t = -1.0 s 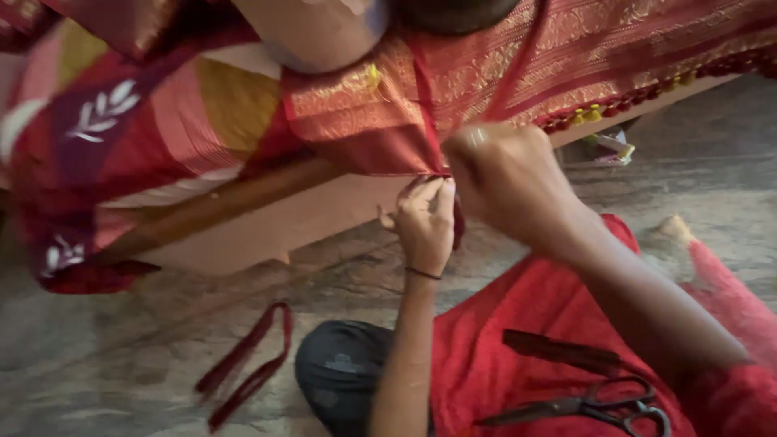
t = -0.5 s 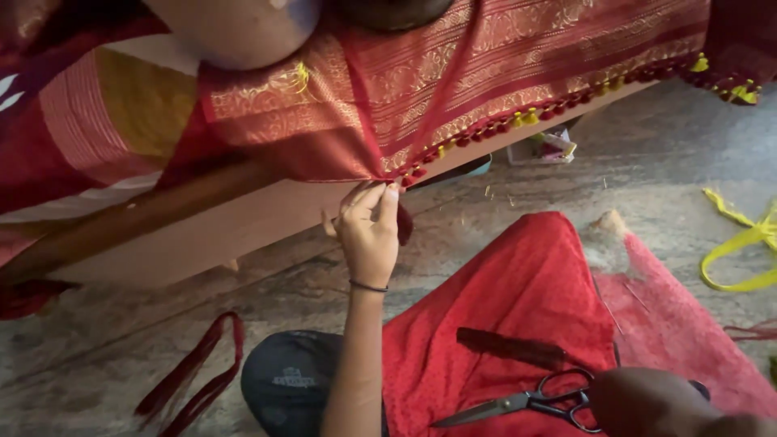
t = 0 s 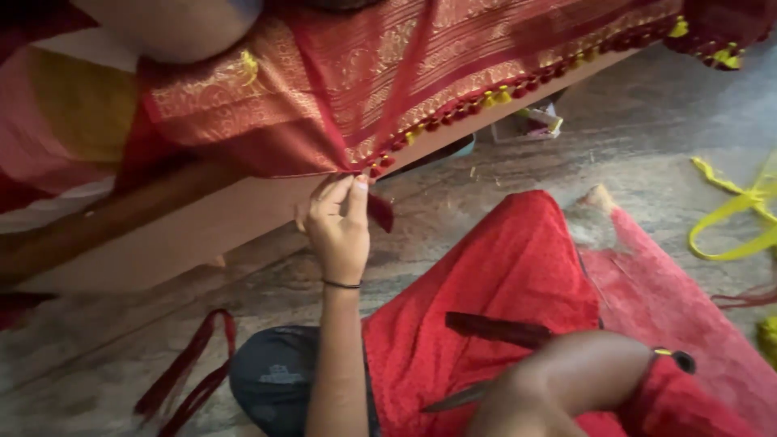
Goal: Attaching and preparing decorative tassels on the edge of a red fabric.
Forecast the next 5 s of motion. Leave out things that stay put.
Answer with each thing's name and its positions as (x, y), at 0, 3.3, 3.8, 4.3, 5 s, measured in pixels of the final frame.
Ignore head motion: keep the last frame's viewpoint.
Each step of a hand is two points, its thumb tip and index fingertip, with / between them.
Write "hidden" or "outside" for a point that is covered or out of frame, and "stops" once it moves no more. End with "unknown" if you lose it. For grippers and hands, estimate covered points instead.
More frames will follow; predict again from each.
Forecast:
short dark red thread bundle: (380, 211) (359, 207) (371, 211) (369, 215) (372, 218)
red and gold tasselled fabric: (407, 73) (346, 141) (369, 105) (378, 107) (385, 85)

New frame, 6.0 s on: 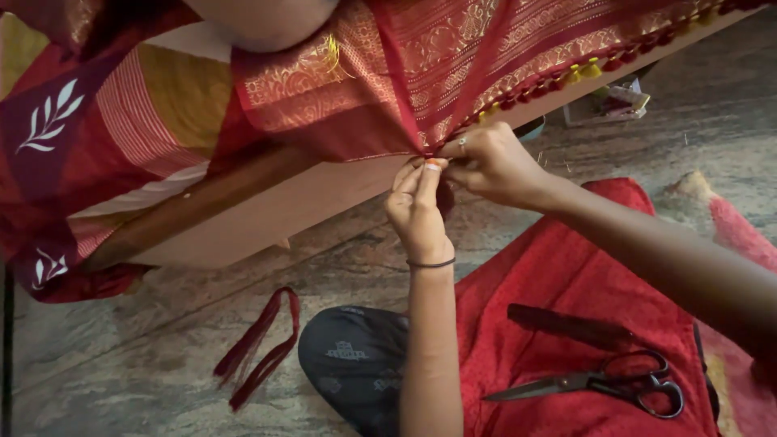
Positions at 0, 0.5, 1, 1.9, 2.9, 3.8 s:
red and gold tasselled fabric: (467, 61) (474, 60) (467, 66) (479, 53) (464, 70) (461, 76)
left hand: (431, 167)/(441, 163) (435, 169)/(432, 164) (430, 168)/(434, 161) (431, 169)/(429, 162) (431, 164)/(431, 166) (445, 180)/(440, 158)
right hand: (447, 170)/(443, 156) (450, 163)/(434, 155) (445, 157)/(440, 150) (416, 157)/(415, 149) (464, 166)/(454, 151) (443, 152)/(443, 154)

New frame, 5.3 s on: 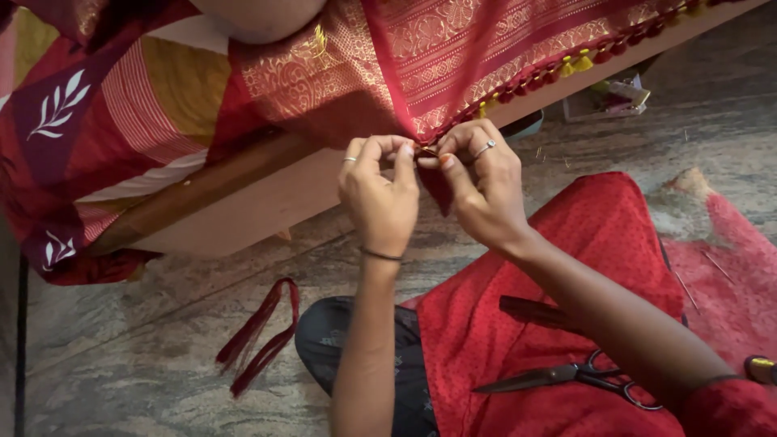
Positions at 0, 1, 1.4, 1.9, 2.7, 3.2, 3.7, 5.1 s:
black-handled scissors: (578, 373) (578, 373) (578, 373) (578, 373) (578, 373) (578, 373) (585, 374) (541, 227)
short dark red thread bundle: (435, 185) (440, 192) (447, 170) stops
left hand: (405, 144)/(403, 148) (415, 147)/(408, 143) (406, 151)/(406, 146) (411, 144)/(407, 149) (440, 125)/(439, 138) (436, 144)/(418, 123) (427, 141)/(425, 151) (409, 160)/(412, 162)
right hand: (445, 152)/(447, 153) (431, 141)/(427, 133) (436, 155)/(434, 144) (443, 148)/(447, 144) (454, 113)/(452, 114) (502, 257)/(507, 251) (630, 390)/(614, 377) (573, 271)/(593, 280)

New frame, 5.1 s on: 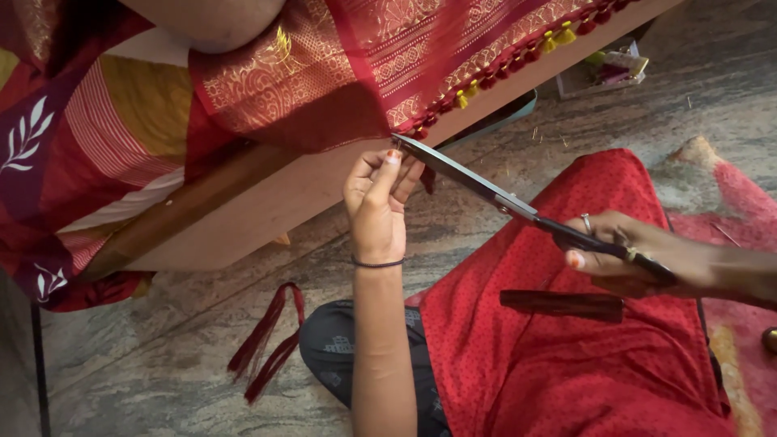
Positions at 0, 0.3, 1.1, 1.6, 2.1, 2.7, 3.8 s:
black-handled scissors: (534, 216) (538, 216) (580, 146) (551, 126) (551, 129) (551, 131) (569, 182)
short dark red thread bundle: (426, 174) (426, 174) (436, 203) (436, 184) (438, 203) (437, 199) (429, 203)
left hand: (389, 157)/(392, 159) (390, 154)/(392, 154) (415, 154)/(431, 151) (419, 158)/(434, 148) (420, 160)/(436, 159) (419, 160)/(435, 159) (407, 175)/(420, 168)
right hand: (571, 260)/(595, 266) (573, 257)/(598, 262) (636, 202)/(645, 177) (613, 175)/(619, 141) (608, 175)/(624, 141) (611, 180)/(604, 140) (635, 232)/(648, 215)

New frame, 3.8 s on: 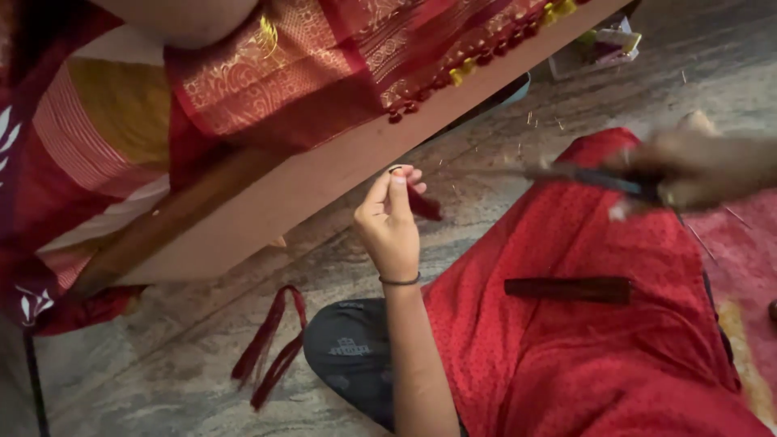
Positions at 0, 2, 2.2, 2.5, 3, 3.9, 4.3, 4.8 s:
black-handled scissors: (559, 174) (587, 336) stops
short dark red thread bundle: (420, 203) (458, 318) stops
red and gold tasselled fabric: (395, 42) (395, 42) (395, 42) (409, 31) (386, 43) (390, 39) (395, 41) (392, 33)
left hand: (396, 175)/(409, 168) (422, 158)/(407, 149) (426, 141)/(422, 135) (372, 131)/(383, 118) (399, 149)/(400, 143) (400, 143)/(394, 122) (397, 144)/(399, 138) (367, 154)/(384, 129)

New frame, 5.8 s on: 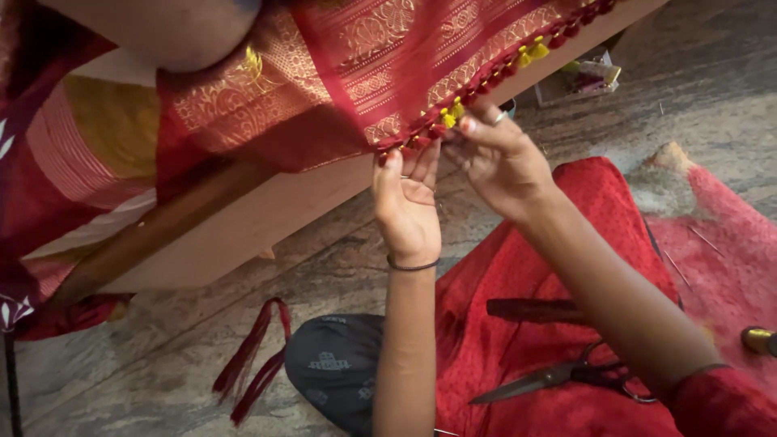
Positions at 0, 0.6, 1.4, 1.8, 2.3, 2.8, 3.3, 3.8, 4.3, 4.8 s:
long yellow thread bundle: outside outside outside outside outside outside outside outside (619, 214) (584, 231)
red and gold tasselled fabric: (401, 61) (398, 61) (393, 36) outside stops
left hand: (392, 156)/(398, 124) (418, 152)/(428, 132) (447, 107)/(455, 100) (456, 178)/(460, 170) (492, 198)/(498, 190) (517, 215)/(521, 205) (773, 281)/outside (678, 213)/(679, 224) (511, 180)/(513, 175) (466, 228)/(468, 221)
right hand: (462, 125)/(465, 103) (494, 106)/(487, 93) (539, 181)/(543, 179) outside (751, 232)/(775, 230) outside (774, 254)/(765, 252) outside (673, 216)/(657, 218) (610, 231)/(625, 220)

